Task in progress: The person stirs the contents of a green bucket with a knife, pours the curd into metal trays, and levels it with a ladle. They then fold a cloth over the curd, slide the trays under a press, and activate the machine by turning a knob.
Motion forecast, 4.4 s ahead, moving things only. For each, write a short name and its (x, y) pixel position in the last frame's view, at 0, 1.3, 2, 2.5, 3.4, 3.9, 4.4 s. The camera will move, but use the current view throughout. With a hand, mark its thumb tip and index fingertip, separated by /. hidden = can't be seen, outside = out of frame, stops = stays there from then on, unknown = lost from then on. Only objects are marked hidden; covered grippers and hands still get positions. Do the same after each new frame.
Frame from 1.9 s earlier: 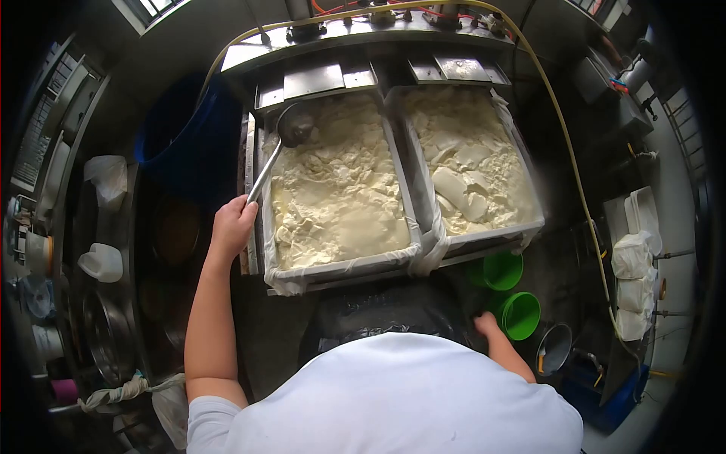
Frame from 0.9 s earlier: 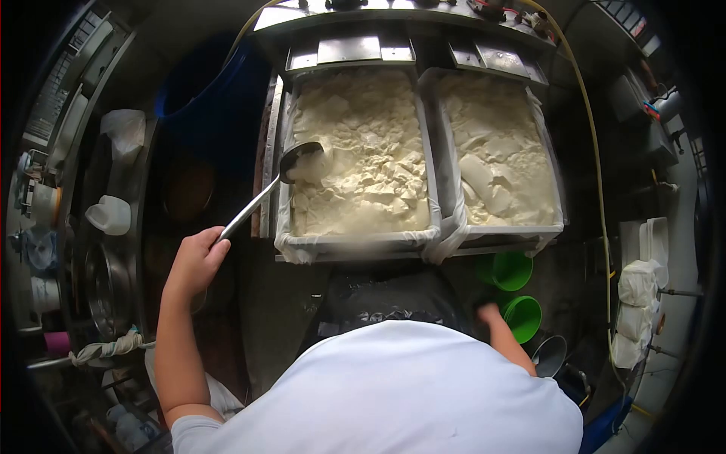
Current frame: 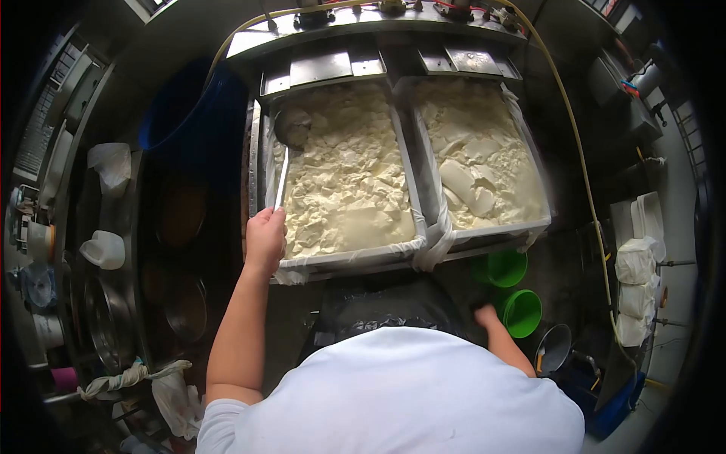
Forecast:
long steel ladle: (286, 157) (297, 126) (339, 194) (337, 221) (323, 172) (296, 185) (285, 214)
left hand: (282, 208)/(284, 218) (273, 179)/(270, 164) (287, 247)/(293, 251) (274, 277)/(280, 271) (266, 216)/(267, 201) (241, 243)/(241, 225) (228, 270)/(225, 253)

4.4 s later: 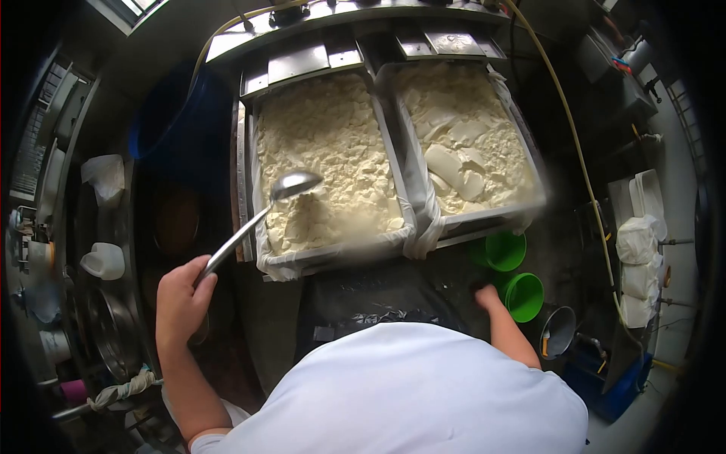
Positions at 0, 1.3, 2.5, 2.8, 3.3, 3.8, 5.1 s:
long steel ladle: (265, 211) (302, 169) (419, 111) (454, 115) (438, 134) (477, 171) (462, 151)
left hand: (213, 270)/(210, 254) (264, 257)/(256, 233) (388, 168)/(391, 171) (422, 152)/(424, 159) (382, 177)/(378, 168) (424, 199)/(422, 201) (427, 186)/(430, 193)
right hand: (474, 289)/(477, 290) (488, 288)/(489, 285) (502, 288)/(505, 285) (510, 300)/(510, 298) (511, 302)/(510, 302) (508, 302)/(509, 301) (518, 298)/(518, 297)

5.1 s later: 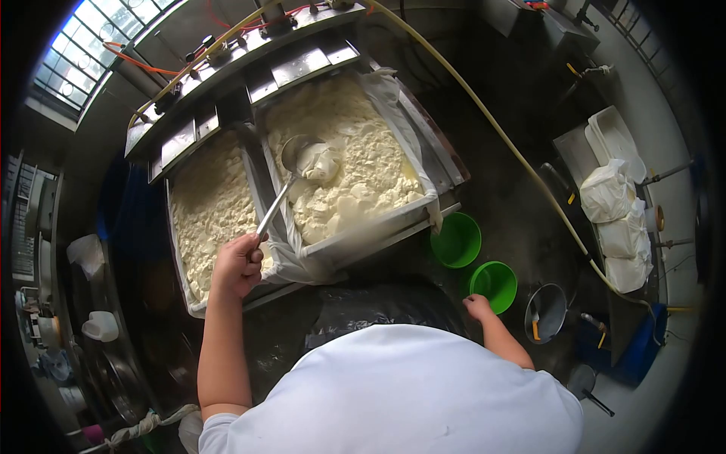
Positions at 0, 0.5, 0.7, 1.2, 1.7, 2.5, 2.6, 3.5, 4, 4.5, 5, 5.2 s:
long steel ladle: (288, 185) (257, 144) (260, 138) (266, 126) (299, 121) (289, 172) (280, 181) (279, 133) (287, 117) (324, 126) (295, 170) (311, 208)
left hand: (256, 231)/(264, 235) (250, 177)/(252, 181) (256, 173)/(258, 176) (260, 147)/(266, 153) (287, 140)/(291, 145) (240, 214)/(242, 217) (230, 226)/(232, 226) (250, 183)/(245, 167) (270, 142)/(269, 123) (292, 171)/(289, 155) (273, 238)/(267, 219) (271, 278)/(267, 257)

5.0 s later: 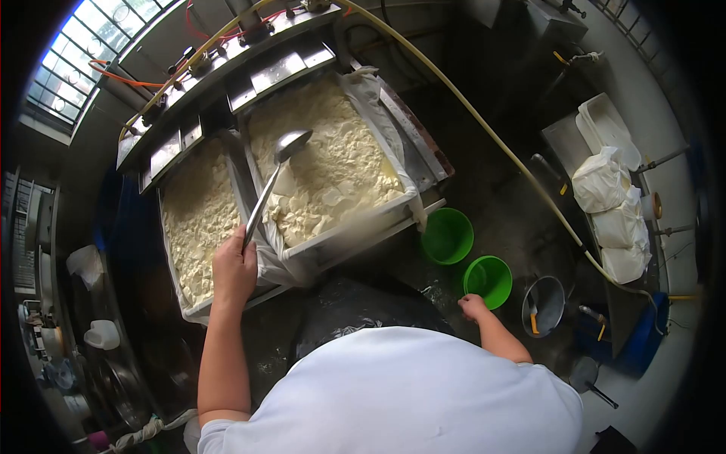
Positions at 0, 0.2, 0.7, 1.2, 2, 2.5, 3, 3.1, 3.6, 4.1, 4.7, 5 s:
long steel ladle: (275, 175) (289, 211) (322, 170) (349, 170) stops
white cloth liner: (256, 287) (256, 287) (256, 287) (256, 287) (256, 287) (256, 287) (256, 287) (256, 287) (256, 287) (237, 233) (211, 211) (234, 228)
left hand: (251, 242)/(246, 224) (249, 281)/(245, 261) (291, 252)/(297, 240) (206, 293)/(207, 286) (171, 276)/(180, 282) (173, 276)/(183, 282) (172, 276)/(182, 281) (174, 279)/(184, 284) (170, 312)/(173, 312) (186, 342)/(189, 344) (233, 252)/(237, 240) (229, 270)/(228, 267)
right hand: (459, 298)/(459, 299) (457, 289)/(458, 287) (390, 230)/(389, 222) (320, 246)/(319, 229) (236, 228)/(236, 214) (242, 221)/(248, 225) (245, 217)/(253, 217) (249, 208)/(256, 214) (271, 212)/(273, 219) (251, 223)/(264, 227) (213, 247)/(208, 233) (241, 210)/(247, 209)

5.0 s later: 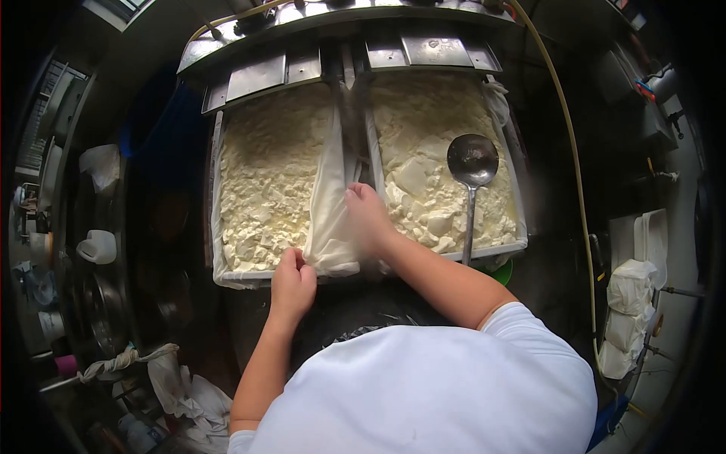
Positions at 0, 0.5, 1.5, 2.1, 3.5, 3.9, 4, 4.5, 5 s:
white cloth liner: (331, 210) (344, 177) (321, 184) (316, 208) (267, 206) (278, 214) (277, 229) (279, 190) (279, 190)
left hand: (310, 259)/(306, 252) (342, 273)/(325, 272) (281, 251)/(286, 254) (208, 291)/(210, 289) (293, 312)/(294, 299) (253, 290)/(255, 283) (246, 305)/(252, 302) (199, 205)/(207, 205) (219, 217)/(221, 224)
right hand: (346, 192)/(348, 189) (352, 149)/(345, 125) (326, 76)/(322, 69) (222, 113)/(222, 104) (335, 297)/(342, 291) (311, 309)/(318, 312) (338, 334)/(343, 334) (336, 202)/(347, 181) (329, 219)/(343, 223)

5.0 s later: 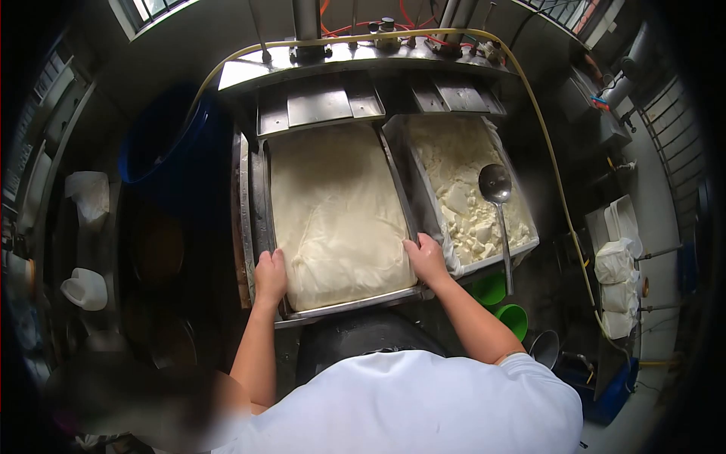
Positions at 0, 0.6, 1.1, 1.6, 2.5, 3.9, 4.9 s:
metal tray of curd: (338, 216) (338, 221) (338, 222) (338, 222) (338, 222) (336, 220) (327, 173)
white cloth liner: (339, 218) (339, 218) (343, 232) (337, 212) (340, 207) (336, 219) (336, 219)
left hand: (278, 247)/(275, 257) (276, 253)/(272, 264) (278, 141)/(275, 138) (280, 196)/(276, 180) (288, 192)/(285, 184) (268, 213)/(277, 229) (266, 104)/(267, 110)
right hand: (406, 238)/(414, 241) (405, 215)/(413, 203) (330, 116)/(339, 108) (390, 174)/(391, 164) (397, 177)/(391, 173) (407, 210)/(406, 216) (372, 93)/(376, 94)

